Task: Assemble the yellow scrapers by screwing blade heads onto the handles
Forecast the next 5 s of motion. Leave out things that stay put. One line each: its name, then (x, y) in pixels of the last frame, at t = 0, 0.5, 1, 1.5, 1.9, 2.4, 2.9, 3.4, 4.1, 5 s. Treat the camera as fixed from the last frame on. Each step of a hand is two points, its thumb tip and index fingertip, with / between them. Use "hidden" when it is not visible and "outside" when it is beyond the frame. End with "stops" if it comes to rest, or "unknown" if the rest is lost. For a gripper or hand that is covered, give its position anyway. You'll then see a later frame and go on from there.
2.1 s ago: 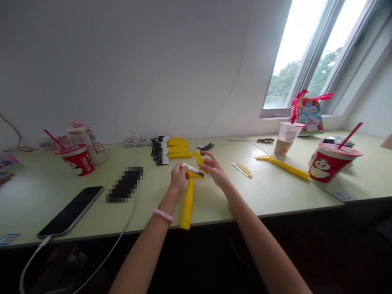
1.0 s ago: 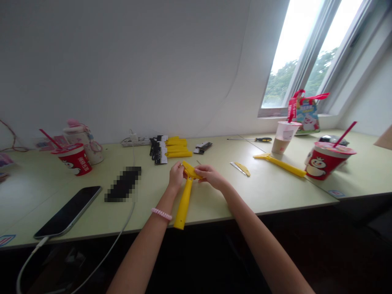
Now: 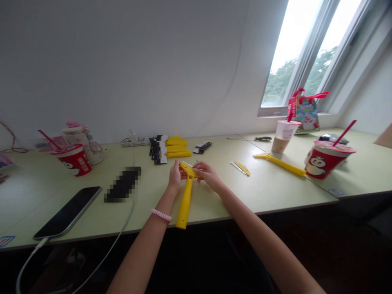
yellow scraper handle: (186, 199) (191, 198) (183, 197) (183, 201) (183, 201) (183, 200) (183, 201) (179, 185) (178, 186) (180, 196)
yellow blade clamp plate: (187, 169) (191, 170) (196, 171) (201, 176) (201, 176) (200, 175) (201, 177) (172, 163) (170, 163) (192, 172)
small screwdriver: (198, 162) (198, 162) (198, 162) (198, 162) (198, 162) (198, 162) (198, 162) (199, 162) (208, 170) (208, 170)
left hand: (181, 159)/(185, 166) (190, 163)/(189, 167) (198, 170)/(197, 176) (201, 177)/(202, 181) (199, 176)/(201, 182) (199, 176)/(200, 184) (199, 177)/(201, 182) (175, 163)/(176, 167) (174, 164)/(174, 168) (192, 170)/(191, 176)
right hand: (193, 169)/(194, 168) (195, 168)/(194, 167) (198, 165)/(196, 168) (196, 168)/(195, 167) (197, 168)/(196, 170) (198, 168)/(198, 170) (196, 171)/(197, 175) (201, 159)/(197, 160) (190, 167)/(185, 169) (188, 166)/(187, 166)

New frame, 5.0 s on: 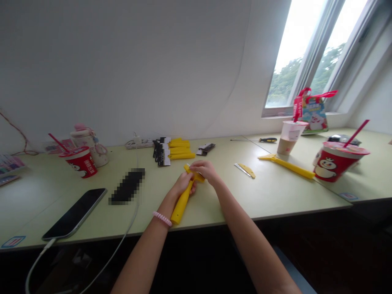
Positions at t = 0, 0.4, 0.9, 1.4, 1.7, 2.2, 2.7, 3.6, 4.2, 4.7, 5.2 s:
yellow scraper handle: (184, 198) (183, 198) (182, 191) (182, 191) (182, 191) (182, 192) (183, 192) (184, 195) (188, 172) (188, 168) (183, 173)
yellow blade clamp plate: (195, 174) (195, 176) (178, 166) (177, 166) (178, 166) (179, 166) (180, 167) (186, 166) (188, 166) (189, 163) hidden
left hand: (195, 173)/(195, 178) (196, 176)/(195, 180) (179, 168)/(179, 170) (180, 168)/(179, 170) (180, 168)/(179, 170) (182, 169)/(182, 171) (184, 170)/(185, 172) (186, 170)/(181, 161) (186, 182)/(192, 168) (184, 180)/(193, 166) unknown
right hand: (191, 168)/(190, 168) (190, 170)/(191, 167) (194, 166)/(189, 166) (191, 167)/(190, 169) (192, 167)/(189, 170) (194, 162)/(193, 162) (189, 169)/(189, 169) (194, 168)/(192, 164) (195, 168)/(193, 163) (195, 164)/(195, 161) (197, 164)/(195, 166)

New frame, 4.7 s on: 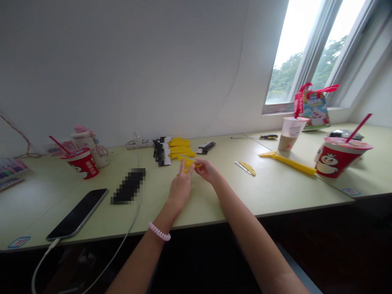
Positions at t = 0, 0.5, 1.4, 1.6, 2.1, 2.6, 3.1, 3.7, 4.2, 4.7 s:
yellow scraper handle: (188, 167) (184, 172) (175, 180) (175, 181) (174, 181) (173, 179) stops
small screwdriver: (211, 167) (211, 167) (211, 167) (211, 167) (211, 167) (208, 167) (216, 160) (205, 161) stops
right hand: (195, 163)/(195, 160) (197, 163)/(195, 164) (194, 162)/(195, 165) (192, 164)/(194, 166) (193, 163)/(195, 165) (209, 164)/(208, 162) (216, 160)/(214, 160) (210, 161)/(207, 161) (209, 161)/(207, 162) (207, 163)/(204, 164)

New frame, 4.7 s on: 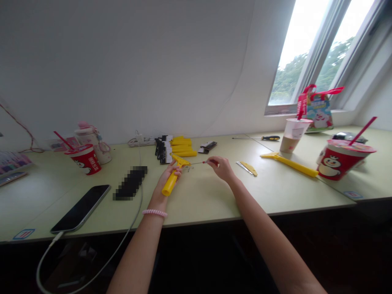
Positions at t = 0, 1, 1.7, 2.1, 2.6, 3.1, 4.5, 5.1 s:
small screwdriver: (206, 162) (212, 163) (217, 163) (217, 163) (217, 163) (213, 160) (208, 161) (208, 161)
left hand: (179, 168)/(176, 157) (180, 168)/(179, 157) (183, 170)/(182, 158) (187, 174)/(188, 159) (186, 173)/(188, 159) (183, 169)/(182, 158) stops
right hand: (209, 162)/(206, 163) (209, 167)/(208, 169) (209, 169)/(206, 171) (200, 165)/(200, 167) (199, 166)/(200, 168) (211, 159)/(210, 159) (208, 160)/(207, 161) (208, 160)/(207, 161)

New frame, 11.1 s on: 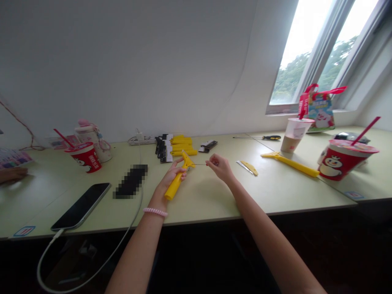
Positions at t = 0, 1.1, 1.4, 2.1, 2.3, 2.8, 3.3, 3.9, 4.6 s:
small screwdriver: (209, 165) (219, 163) (220, 164) (220, 164) (220, 164) (220, 164) (220, 164) (218, 163) (210, 155)
left hand: (186, 171)/(184, 158) (181, 166)/(177, 153) (182, 166)/(177, 153) (185, 170)/(184, 156) (186, 170)/(184, 156) (190, 173)/(191, 159) (191, 175)/(193, 161) (187, 171)/(186, 157) (186, 171)/(185, 158)
right hand: (207, 161)/(211, 164) (201, 162)/(200, 162) (194, 165)/(194, 167) (204, 160)/(203, 161) (204, 157)/(202, 157) (195, 158)/(195, 159) (194, 160)/(196, 161) (219, 162)/(221, 159) (213, 155)/(213, 153)

